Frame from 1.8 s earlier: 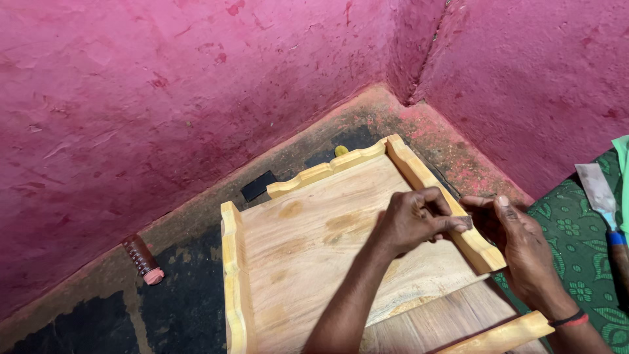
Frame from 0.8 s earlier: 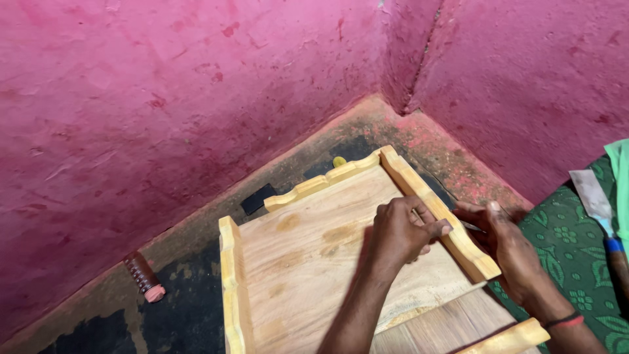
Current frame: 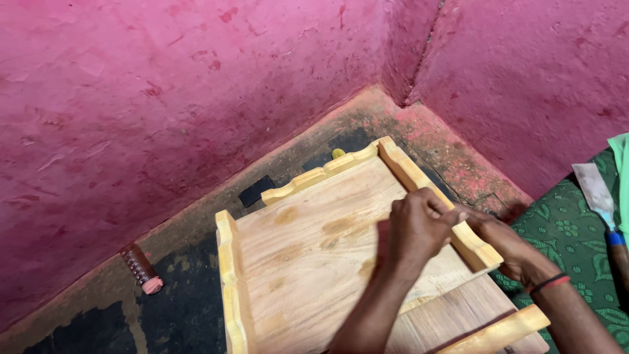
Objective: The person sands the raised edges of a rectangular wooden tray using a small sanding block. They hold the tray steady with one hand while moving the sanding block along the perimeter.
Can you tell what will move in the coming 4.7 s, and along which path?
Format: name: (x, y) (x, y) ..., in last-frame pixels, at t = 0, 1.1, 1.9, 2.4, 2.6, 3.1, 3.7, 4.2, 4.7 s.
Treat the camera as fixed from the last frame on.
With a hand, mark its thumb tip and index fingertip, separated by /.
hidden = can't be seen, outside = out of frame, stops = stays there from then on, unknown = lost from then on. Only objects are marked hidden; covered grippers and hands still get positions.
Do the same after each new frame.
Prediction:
left hand: (461, 211)/(444, 217) (462, 217)/(444, 219) (472, 213)/(455, 216) (461, 225)/(440, 229) (466, 220)/(445, 225) (468, 211)/(447, 218) (464, 222)/(443, 228) (467, 214)/(451, 215) (465, 219)/(444, 221)
right hand: (468, 218)/(454, 211) (461, 218)/(446, 218) (463, 216)/(444, 218) (462, 219)/(452, 215) (462, 217)/(443, 222) (463, 217)/(445, 224) (464, 222)/(450, 220) stops

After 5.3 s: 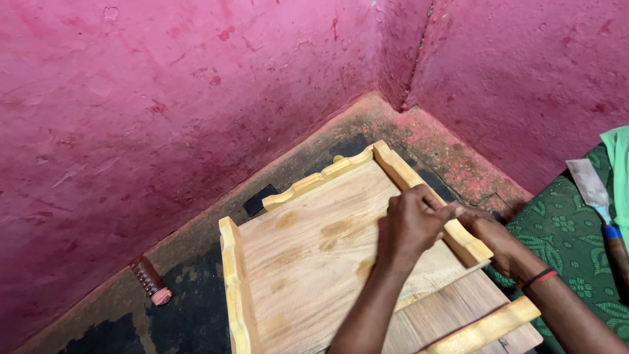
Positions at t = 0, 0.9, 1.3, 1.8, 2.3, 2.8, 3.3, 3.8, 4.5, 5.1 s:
wooden tray with scalloped raised edges: (344, 257) (352, 256) (356, 255) (349, 251) (350, 250) (350, 249) (351, 251) (351, 250) (355, 251) (360, 247)
small gray sanding block: (458, 209) (458, 213) (467, 218) (459, 224) (448, 221) (465, 218) (467, 221) (458, 222) (471, 227) (361, 189)
left hand: (456, 211)/(435, 216) (465, 208)/(443, 213) (468, 211)/(451, 217) (458, 224)/(439, 226) (449, 223)/(428, 226) (460, 216)/(444, 221) (469, 217)/(449, 222) (461, 223)/(438, 228) (472, 227)/(451, 227) (365, 189)/(355, 202)
right hand: (457, 213)/(442, 220) (461, 213)/(447, 219) (467, 212)/(451, 219) (472, 219)/(455, 216) (470, 222)/(454, 217) (469, 215)/(458, 223) (471, 212)/(457, 216) (471, 215)/(454, 212) (481, 214)/(468, 211) (486, 207)/(473, 202)

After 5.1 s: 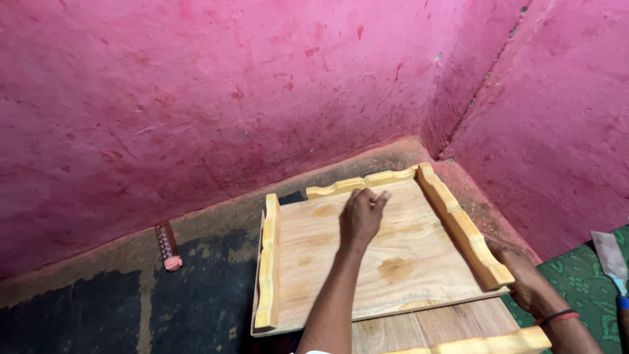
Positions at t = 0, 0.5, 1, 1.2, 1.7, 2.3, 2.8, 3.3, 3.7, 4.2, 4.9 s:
wooden tray with scalloped raised edges: (369, 248) (374, 253) (378, 261) (396, 280) (392, 244) (377, 241) (368, 247) (374, 253) (373, 253) (372, 252) (379, 249)
small gray sanding block: (384, 197) (345, 177) (343, 184) (355, 209) (364, 166) (339, 168) (431, 185) (488, 189) (448, 200) (457, 206) (466, 211)
left hand: (388, 197)/(376, 207) (344, 175)/(334, 180) (346, 186)/(336, 191) (356, 209)/(347, 217) (366, 163)/(355, 164) (342, 163)/(332, 171) (424, 170)/(426, 178) (416, 179)/(392, 161) (407, 187)/(373, 164) stops
right hand: (490, 244)/(478, 239) (500, 243)/(490, 241) (500, 262)/(484, 258) (505, 267)/(487, 262) (514, 248)/(498, 240) (489, 220)/(471, 220) (483, 174)/(472, 162) (499, 196)/(491, 189) (458, 202)/(459, 202) (469, 208)/(480, 213) (474, 210)/(486, 217)

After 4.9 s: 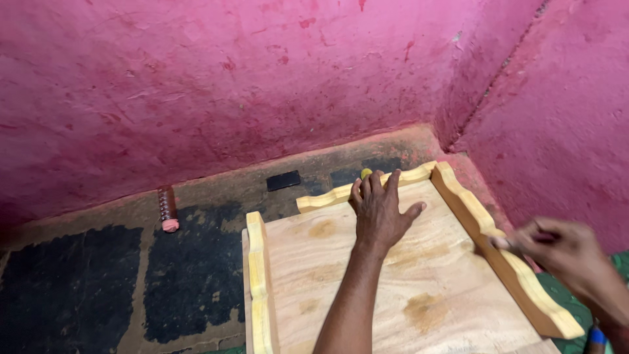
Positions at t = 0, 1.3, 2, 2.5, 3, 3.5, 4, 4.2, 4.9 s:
wooden tray with scalloped raised edges: (387, 275) (376, 280) (376, 280) (376, 280) (371, 286) (371, 284) (364, 284) (370, 282) (365, 282)
small gray sanding block: (494, 242) (498, 255) (496, 248) (506, 248) (506, 258) (508, 259) (504, 259) (487, 234) (501, 253)
left hand: (423, 207)/(394, 173) (464, 202)/(433, 147) (466, 183)/(428, 127) outside/(622, 49) (431, 209)/(388, 166) (435, 214)/(395, 167) (432, 218)/(391, 168) (436, 219)/(391, 168) (455, 239)/(410, 171)
right hand: (504, 244)/(517, 252) (506, 256)/(518, 260) (498, 249)/(511, 256) (518, 249)/(522, 252) (513, 251)/(522, 256) (513, 246)/(525, 256) (507, 245)/(521, 254) stops

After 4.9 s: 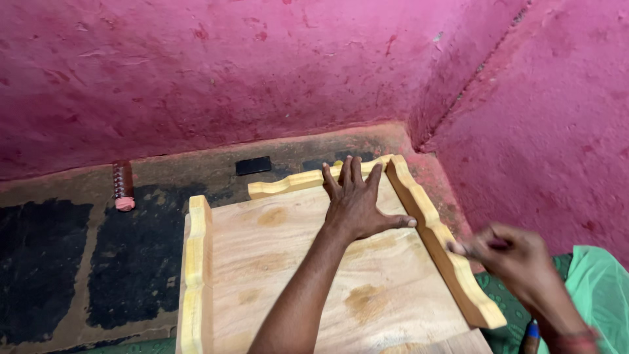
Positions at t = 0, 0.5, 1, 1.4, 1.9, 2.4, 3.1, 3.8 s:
small gray sanding block: (451, 247) (446, 242) (440, 238) (448, 255) (440, 244) (439, 238) (454, 242) (459, 212)
left hand: (411, 231)/(376, 163) (414, 229)/(377, 163) (413, 226)/(376, 165) (412, 225)/(376, 163) (411, 224)/(373, 164) (413, 224)/(375, 164) (415, 223)/(377, 165) (422, 248)/(382, 164)
right hand: (453, 240)/(473, 252) (448, 239)/(467, 251) (447, 239)/(460, 246) (448, 247)/(459, 256) (445, 238)/(453, 246) (444, 238)/(463, 251) (456, 233)/(464, 245) (474, 220)/(469, 212)

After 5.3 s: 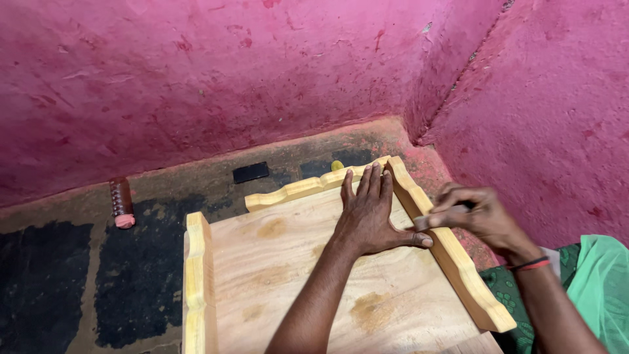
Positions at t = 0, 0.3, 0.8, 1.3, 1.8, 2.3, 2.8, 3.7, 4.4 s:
small gray sanding block: (423, 223) (425, 223) (433, 222) (413, 224) (423, 224) (415, 215) (428, 213) (410, 201) (406, 205)
left hand: (426, 255)/(381, 169) (427, 254)/(381, 170) (428, 253)/(382, 168) (426, 253)/(382, 170) (430, 252)/(385, 169) (432, 249)/(386, 166) (433, 244)/(388, 163) (411, 187)/(414, 172) (419, 203)/(413, 195)
right hand: (436, 220)/(438, 214) (438, 220)/(440, 214) (437, 220)/(438, 215) (433, 221)/(438, 219) (425, 217)/(438, 221) (433, 217)/(444, 218) (432, 205)/(440, 208) (435, 183)/(427, 179) (429, 262)/(440, 219)

